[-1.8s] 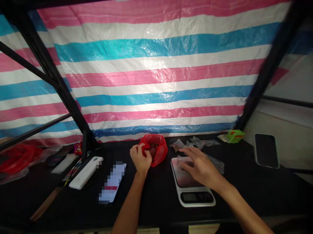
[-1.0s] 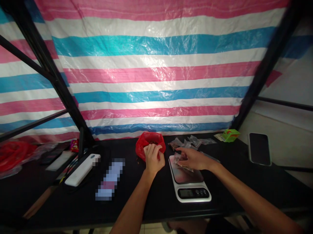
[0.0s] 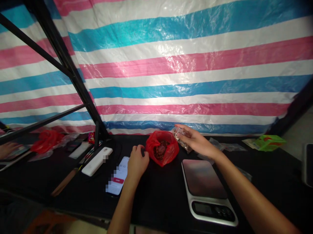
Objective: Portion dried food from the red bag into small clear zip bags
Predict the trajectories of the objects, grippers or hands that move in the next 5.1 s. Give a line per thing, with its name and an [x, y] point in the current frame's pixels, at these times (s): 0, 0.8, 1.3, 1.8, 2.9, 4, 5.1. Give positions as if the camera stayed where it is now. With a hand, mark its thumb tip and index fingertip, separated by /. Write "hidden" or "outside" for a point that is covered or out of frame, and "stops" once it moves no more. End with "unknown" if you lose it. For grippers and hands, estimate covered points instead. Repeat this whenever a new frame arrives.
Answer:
small clear zip bag: [181, 138] [190, 140] [203, 167] [207, 179] [204, 177] [194, 164] [194, 166]
left hand: [144, 152]/[145, 150] [145, 161]/[148, 162] [147, 153]/[150, 153] [158, 141]/[161, 141] [157, 147]/[161, 148] [187, 160]/[191, 159] [186, 158]/[189, 160]
right hand: [176, 135]/[173, 126] [188, 137]/[183, 125] [197, 166]/[187, 157] [205, 155]/[198, 149] [202, 173]/[196, 158] [199, 161]/[197, 160] [198, 159]/[194, 161]

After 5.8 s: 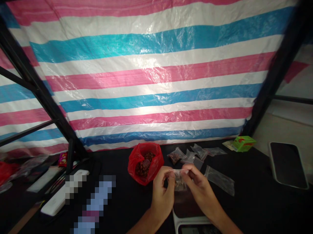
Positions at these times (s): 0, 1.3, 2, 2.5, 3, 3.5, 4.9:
small clear zip bag: [179, 181] [178, 182] [178, 181] [172, 157] stops
small clear zip bag: [196, 162] [196, 162] [196, 162] [193, 161] [192, 160] [190, 159] [164, 168]
left hand: [172, 173]/[175, 174] [173, 172]/[174, 176] [175, 173]/[176, 171] [155, 162]/[161, 161] [159, 168]/[165, 162] [144, 160]/[147, 157] [172, 174]/[168, 155]
right hand: [182, 172]/[181, 174] [180, 174]/[179, 178] [181, 171]/[181, 174] [177, 151]/[178, 153] [177, 150]/[175, 150] [191, 162]/[189, 161] [166, 165]/[164, 156]

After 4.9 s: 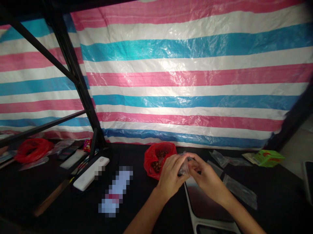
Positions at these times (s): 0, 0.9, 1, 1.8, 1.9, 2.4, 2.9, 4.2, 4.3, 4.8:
red plastic bag of dried food: [158, 160] [161, 165] [161, 167] [161, 175] [161, 176] [161, 176] [162, 176] [169, 180] stops
small clear zip bag: [184, 167] [150, 152] [148, 151] [149, 151] [150, 152] [148, 151] [149, 151] [166, 158] [166, 159] [163, 159]
small clear scoop cup: [162, 161] [162, 161] [162, 161] [167, 171] [167, 171] [166, 172] [167, 171] [174, 158] [174, 158] [169, 157]
left hand: [191, 174]/[188, 156] [147, 156]/[147, 152] [147, 154]/[149, 150] [150, 151]/[154, 151] [152, 153]/[156, 152] [149, 153]/[155, 153] [152, 154]/[157, 154] [165, 159]/[169, 151] [165, 159]/[169, 153] [166, 160]/[169, 157]
right hand: [185, 164]/[183, 156] [164, 161]/[163, 155] [167, 161]/[164, 158] [168, 173]/[165, 169] [167, 174]/[165, 170] [166, 174]/[165, 170] [168, 175]/[165, 170] [175, 162]/[171, 154] [176, 163]/[172, 155] [169, 159]/[163, 151]

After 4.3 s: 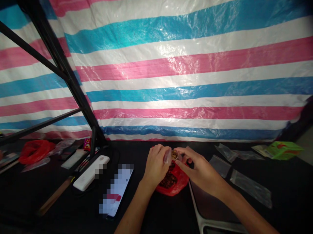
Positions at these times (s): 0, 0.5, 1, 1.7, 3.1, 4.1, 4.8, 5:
red plastic bag of dried food: [172, 178] [172, 178] [172, 178] [172, 178] [172, 178] [163, 172] stops
small clear zip bag: [168, 157] [164, 157] [167, 159] [168, 158] [166, 157] [155, 180] [145, 174] [143, 176]
small clear scoop cup: [177, 155] [171, 154] [173, 156] [175, 155] [171, 154] [171, 174] [167, 172] [167, 172]
left hand: [167, 156]/[171, 150] [168, 157]/[172, 153] [173, 162]/[174, 155] [175, 158]/[176, 150] [177, 157]/[177, 155] [157, 176]/[154, 176] [153, 168]/[151, 169] [152, 167]/[149, 169]
right hand: [179, 161]/[174, 151] [171, 156]/[165, 148] [175, 160]/[166, 150] [177, 158]/[170, 152] [175, 156]/[168, 149] [175, 176]/[169, 171] [172, 177]/[165, 171] [173, 178]/[165, 174]

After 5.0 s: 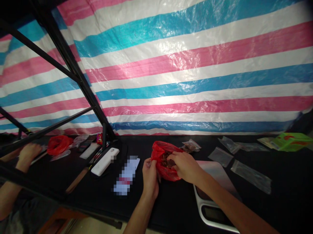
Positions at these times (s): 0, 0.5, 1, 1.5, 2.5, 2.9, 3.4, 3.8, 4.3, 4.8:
red plastic bag of dried food: [166, 161] [164, 153] [164, 153] [164, 153] [165, 160] [165, 159] [168, 160] [167, 159] stops
small clear zip bag: [148, 164] [154, 163] [161, 169] [159, 170] [164, 179] [165, 177] [160, 172] [156, 171] [154, 169] [152, 169]
small clear scoop cup: [170, 162] [171, 156] [166, 165] [163, 167] [171, 160] [174, 158] [181, 166] [179, 166] [171, 165] [170, 168]
left hand: [156, 157]/[154, 159] [162, 162]/[156, 154] [168, 169]/[163, 160] [166, 169]/[163, 161] [168, 174]/[168, 172] [169, 172]/[168, 172] [165, 172]/[161, 167] [160, 173]/[158, 165] [159, 171]/[157, 165] [158, 165]/[155, 162]
right hand: [176, 167]/[168, 164] [173, 158]/[169, 155] [170, 168]/[164, 168] [167, 169]/[153, 162] unknown

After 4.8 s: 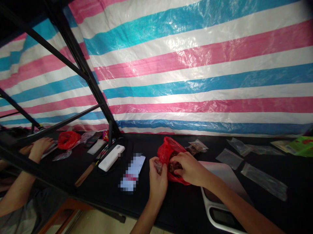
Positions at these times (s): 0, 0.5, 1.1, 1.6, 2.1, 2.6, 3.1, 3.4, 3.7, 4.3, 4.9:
red plastic bag of dried food: [172, 158] [172, 152] stops
small clear zip bag: [158, 167] [164, 167] [168, 171] [168, 171] [170, 172] [169, 168] [164, 167] [165, 167] [167, 166] [180, 150] [181, 153]
small clear scoop cup: [176, 167] [177, 158] [171, 167] [171, 168] [172, 168] [177, 161] [178, 170] hidden hidden hidden hidden
left hand: [164, 164]/[161, 161] [169, 165]/[164, 155] [174, 170]/[168, 156] [174, 170]/[167, 156] [174, 172]/[168, 156] [175, 170]/[167, 155] [170, 167]/[161, 155] [171, 169]/[163, 156] [173, 167]/[165, 153] [188, 150]/[184, 145] [190, 156]/[182, 143]
right hand: [178, 171]/[171, 166] [179, 162]/[175, 158] [179, 170]/[165, 166] [178, 168]/[165, 167] [175, 171]/[167, 168] [182, 162]/[176, 163] [178, 162]/[171, 161] [177, 169]/[171, 174] [177, 165]/[176, 170] [192, 149]/[187, 151] [187, 150]/[181, 149]

